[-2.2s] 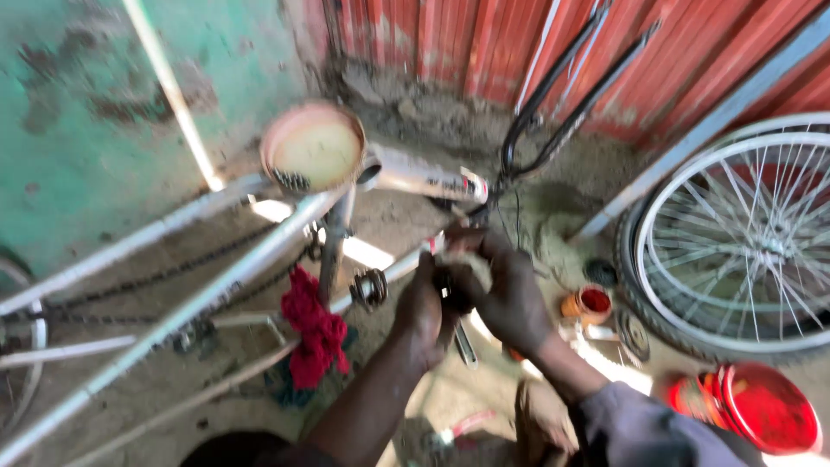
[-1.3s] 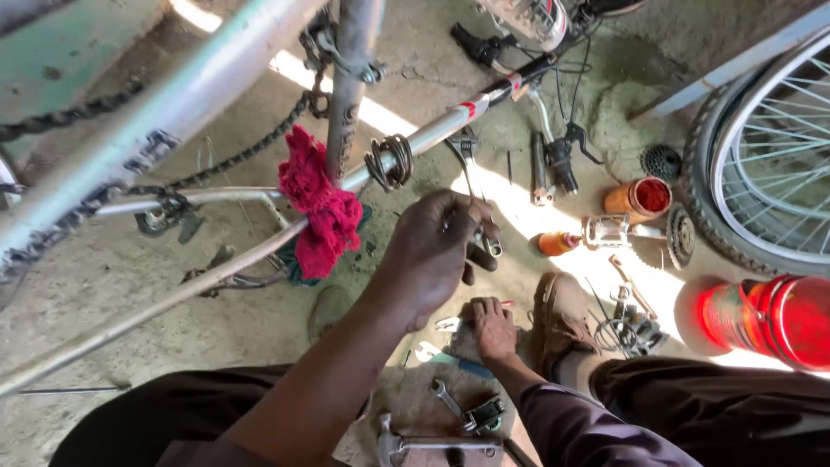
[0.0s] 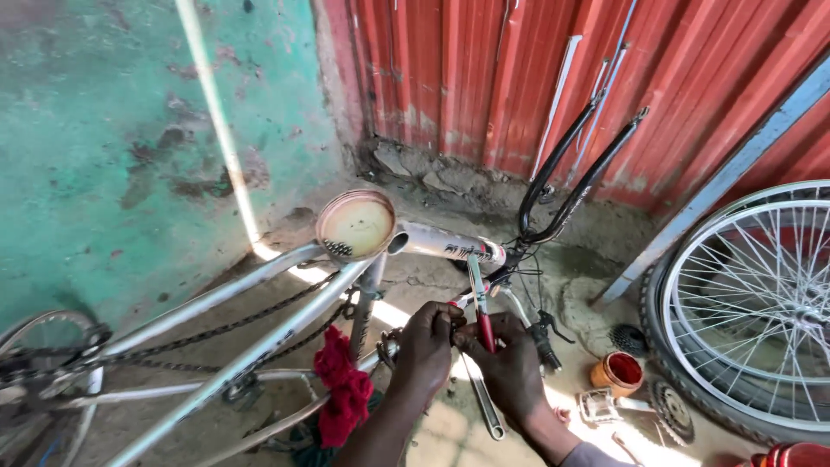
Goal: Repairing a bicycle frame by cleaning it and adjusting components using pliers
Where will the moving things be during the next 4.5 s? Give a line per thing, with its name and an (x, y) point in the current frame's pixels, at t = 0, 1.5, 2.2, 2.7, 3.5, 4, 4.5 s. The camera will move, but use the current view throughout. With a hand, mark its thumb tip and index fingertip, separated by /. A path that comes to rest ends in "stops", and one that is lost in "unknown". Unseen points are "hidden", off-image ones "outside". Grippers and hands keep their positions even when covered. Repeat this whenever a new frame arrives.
red-handled pliers: (481, 309) (491, 296) (466, 323) (455, 335) stops
small metal bearing cage ring: (454, 324) (433, 337) (413, 296) stops
left hand: (444, 320)/(461, 319) (412, 294)/(435, 331) (420, 299)/(419, 291) (417, 294)/(417, 294) stops
right hand: (461, 340)/(464, 340) (474, 320)/(467, 318) (462, 342)/(454, 351) (450, 362)/(448, 360) stops

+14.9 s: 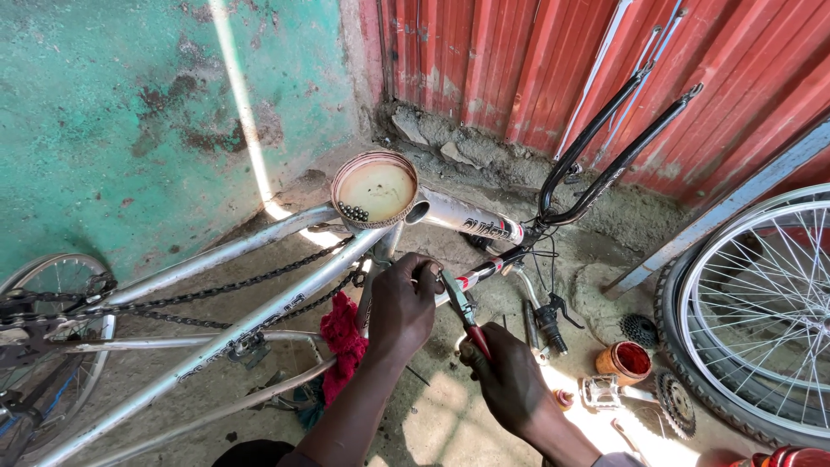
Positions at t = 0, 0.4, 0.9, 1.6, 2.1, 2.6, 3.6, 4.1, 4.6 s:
red-handled pliers: (468, 320) (469, 320) (469, 321) (467, 327) (471, 330) (473, 330) (478, 330) (484, 358) (513, 429)
small metal bearing cage ring: (431, 275) (433, 275) (430, 275) (432, 277) (435, 279) (440, 280) (432, 299) (428, 309) (430, 373)
left hand: (431, 272)/(436, 272) (433, 274)/(443, 269) (425, 273)/(437, 270) (429, 278)/(435, 278) (430, 279)/(436, 279) (435, 282)/(438, 282) (438, 279)/(441, 275) (431, 306)/(444, 306) (440, 373)/(440, 363)
right hand: (465, 350)/(465, 354) (466, 349)/(464, 352) (465, 347)/(471, 353) (463, 353)/(471, 358) (469, 356)/(475, 362) (470, 356)/(477, 366) (473, 357)/(473, 363) (484, 406)/(467, 391) outside/(497, 442)

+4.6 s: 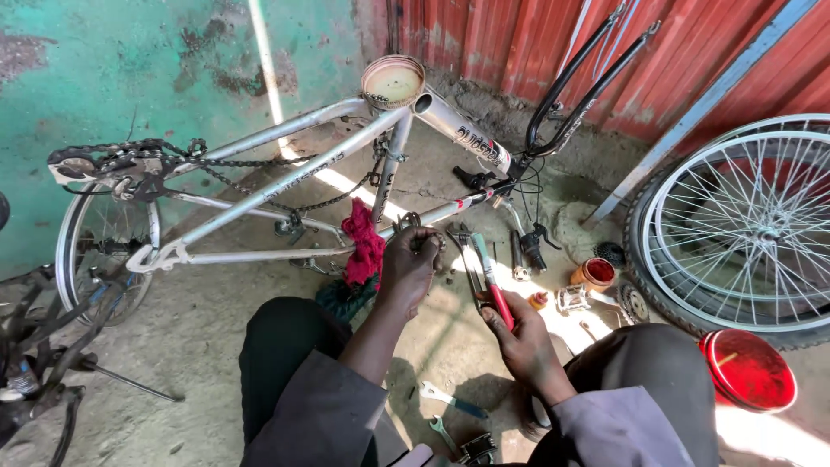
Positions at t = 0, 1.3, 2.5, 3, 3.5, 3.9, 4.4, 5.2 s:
red-handled pliers: (493, 283) (477, 294) stops
small metal bearing cage ring: (432, 244) (443, 252) stops
left hand: (440, 243)/(439, 237) (446, 252)/(444, 257) (450, 248)/(443, 257) (452, 248)/(446, 258) (455, 249)/(453, 256) (454, 250)/(449, 259) (447, 247)/(450, 250) (446, 250)/(450, 250)
right hand: (484, 314)/(481, 296) (473, 321)/(473, 312) (476, 318)/(475, 312) (475, 318)/(476, 316) (475, 319)/(482, 321) (474, 320)/(480, 320) (477, 322)/(472, 306) (474, 319)/(468, 318)

